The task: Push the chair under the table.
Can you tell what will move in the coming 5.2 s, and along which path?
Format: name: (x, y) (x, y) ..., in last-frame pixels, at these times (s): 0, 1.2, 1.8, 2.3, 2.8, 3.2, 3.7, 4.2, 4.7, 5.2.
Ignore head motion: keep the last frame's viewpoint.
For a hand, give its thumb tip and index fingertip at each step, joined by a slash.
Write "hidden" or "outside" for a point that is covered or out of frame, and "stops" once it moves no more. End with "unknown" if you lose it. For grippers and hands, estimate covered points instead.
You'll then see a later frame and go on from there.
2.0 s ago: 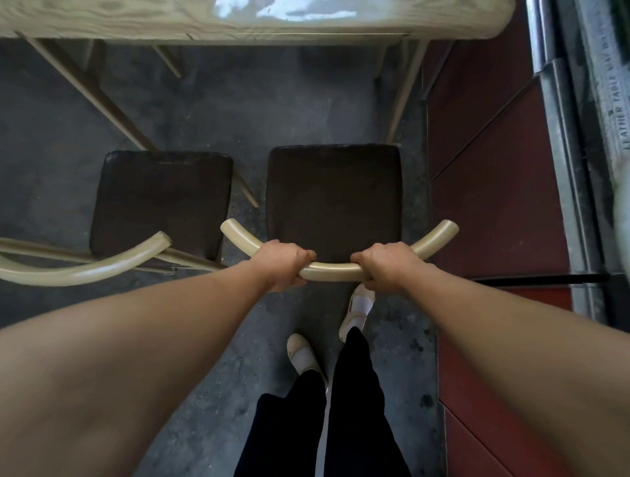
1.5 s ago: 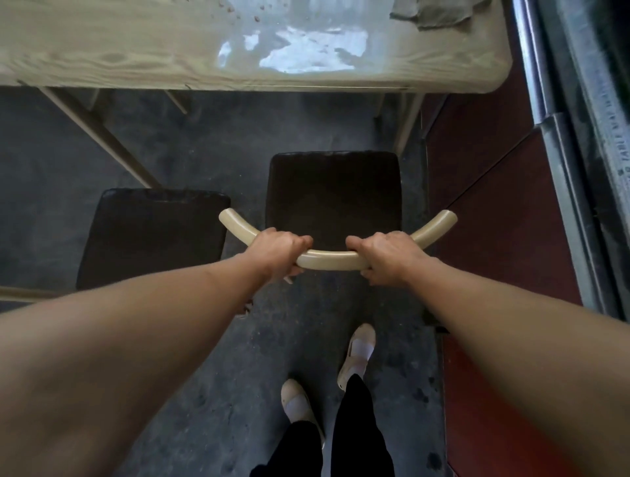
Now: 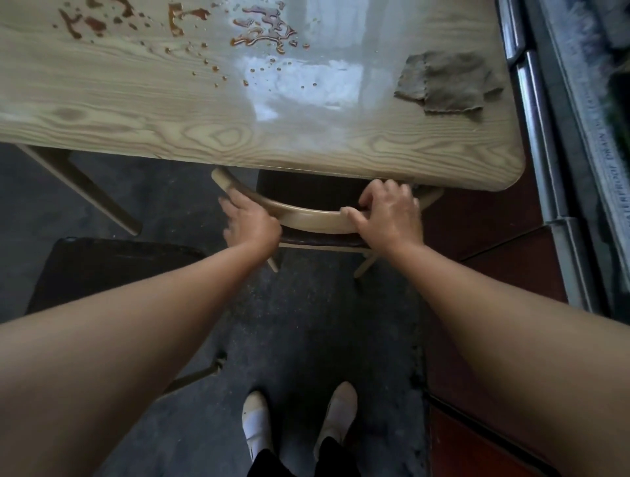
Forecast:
wooden chair with dark seat: (108, 270) (108, 270) (108, 270) (108, 270) (145, 311) (135, 298) (128, 255) (102, 207) (74, 186) outside
left hand: (267, 217)/(227, 189) (266, 203)/(253, 214) (65, 298)/(73, 315) outside outside outside outside outside outside outside
right hand: (344, 204)/(362, 199) (349, 204)/(341, 234) (91, 310)/(102, 326) outside outside outside outside outside/(13, 229) (6, 167)/(31, 186) outside

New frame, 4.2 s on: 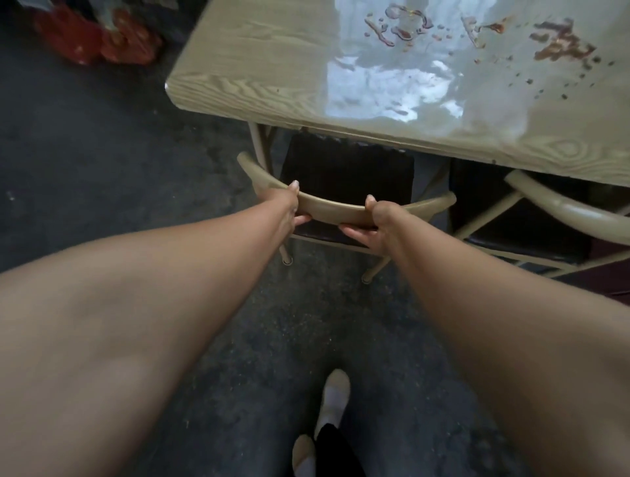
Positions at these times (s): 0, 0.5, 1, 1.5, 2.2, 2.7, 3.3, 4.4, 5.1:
wooden chair with dark seat: (340, 202) (336, 171) (320, 159) (270, 111) (270, 111) hidden hidden hidden hidden
left hand: (301, 183)/(284, 194) (303, 146)/(287, 160) (283, 142)/(273, 159) (126, 88)/(137, 103) outside outside outside outside outside
right hand: (356, 196)/(359, 218) (352, 161)/(354, 179) (332, 163)/(337, 189) (185, 116)/(185, 121) outside outside outside outside outside

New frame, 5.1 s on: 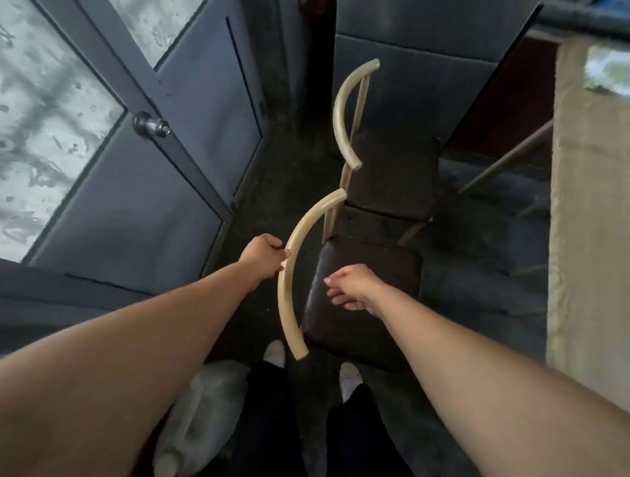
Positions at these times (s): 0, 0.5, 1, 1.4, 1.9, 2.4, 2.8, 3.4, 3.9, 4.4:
wooden chair with dark seat: (345, 285) (344, 288) (358, 288) (400, 293) (441, 302) (431, 303) (420, 301) (424, 305) (460, 324) (481, 333)
left hand: (289, 249)/(282, 243) (309, 237)/(296, 233) (334, 253)/(323, 246) (402, 258)/(389, 252) (455, 278)/(441, 268) (420, 257)/(413, 257) (409, 255)/(403, 258) (412, 263)/(408, 262) (470, 292)/(464, 289) (520, 308)/(515, 310)
right hand: (328, 280)/(326, 282) (274, 282)/(294, 280) (298, 295)/(308, 295) (366, 304)/(374, 299) (417, 317)/(425, 311) (389, 303)/(405, 304) (400, 294)/(397, 308) (409, 293)/(400, 300) (471, 326)/(458, 336) (523, 345)/(506, 351)

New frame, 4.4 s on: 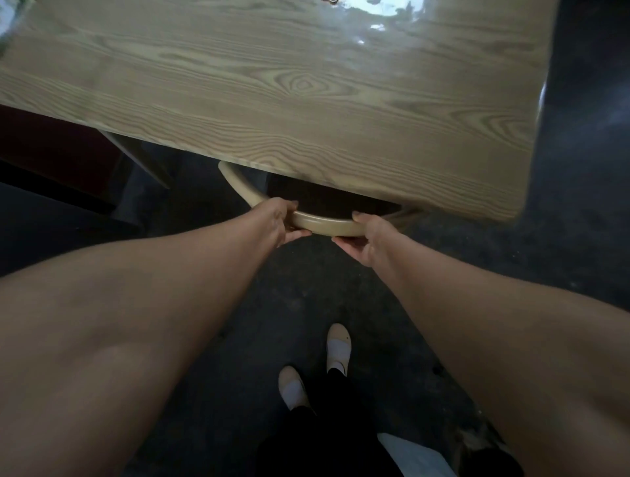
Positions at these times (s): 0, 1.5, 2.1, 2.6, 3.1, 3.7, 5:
wooden chair with dark seat: (325, 211) (307, 208) stops
wooden chair with dark seat: (89, 327) (89, 327) (89, 327) (89, 327) (49, 341) (56, 337) (72, 244)
left hand: (301, 209)/(302, 213) (223, 232)/(228, 228) (25, 393)/(35, 383) outside outside outside outside
right hand: (342, 214)/(348, 224) (293, 245)/(298, 249) (112, 363)/(116, 367) outside outside outside outside/(32, 294)

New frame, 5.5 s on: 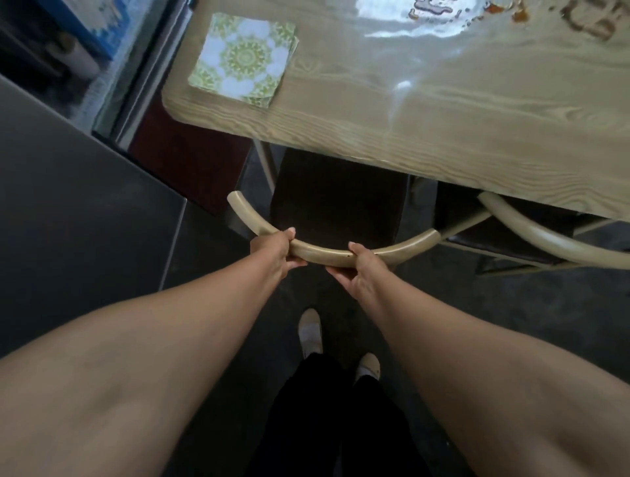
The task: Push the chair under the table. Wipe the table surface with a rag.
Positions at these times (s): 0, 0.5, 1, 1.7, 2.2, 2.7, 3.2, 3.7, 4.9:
wooden chair with dark seat: (335, 221) (340, 191) (343, 194) (345, 192) (347, 187) (347, 187) (347, 187) hidden hidden
left hand: (298, 232)/(288, 238) (316, 172)/(305, 179) (318, 172)/(307, 183) (307, 169)/(297, 178) (285, 151)/(265, 158) (295, 45)/(293, 43) outside outside outside
right hand: (341, 242)/(352, 253) (357, 183)/(361, 196) (361, 184)/(360, 195) (389, 189)/(386, 192) (375, 163)/(371, 184) (382, 34)/(379, 40) outside outside outside

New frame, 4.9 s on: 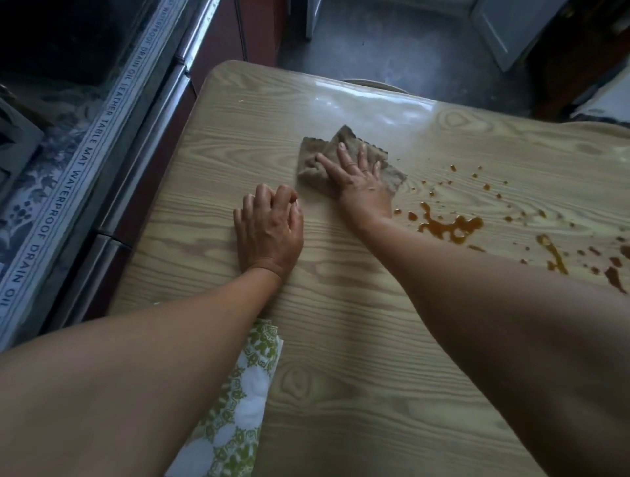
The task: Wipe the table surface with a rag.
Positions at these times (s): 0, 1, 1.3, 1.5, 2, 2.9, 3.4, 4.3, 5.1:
brown rag: (348, 165) (401, 159) (434, 150) (434, 170) (430, 224) (435, 277) (458, 259) (492, 194) (476, 310)
left hand: (294, 205)/(287, 204) (374, 192)/(360, 192) (382, 197)/(370, 198) (382, 198)/(369, 199) (387, 201)/(369, 200) (385, 203)/(369, 200) (385, 207)/(372, 203) (412, 201)/(397, 201) (436, 232)/(419, 231)
right hand: (339, 178)/(320, 150) (392, 173)/(389, 142) (435, 164)/(425, 132) (433, 185)/(420, 150) (421, 236)/(402, 214) (418, 286)/(410, 244) (445, 268)/(429, 228) (480, 181)/(501, 155) (465, 333)/(448, 282)

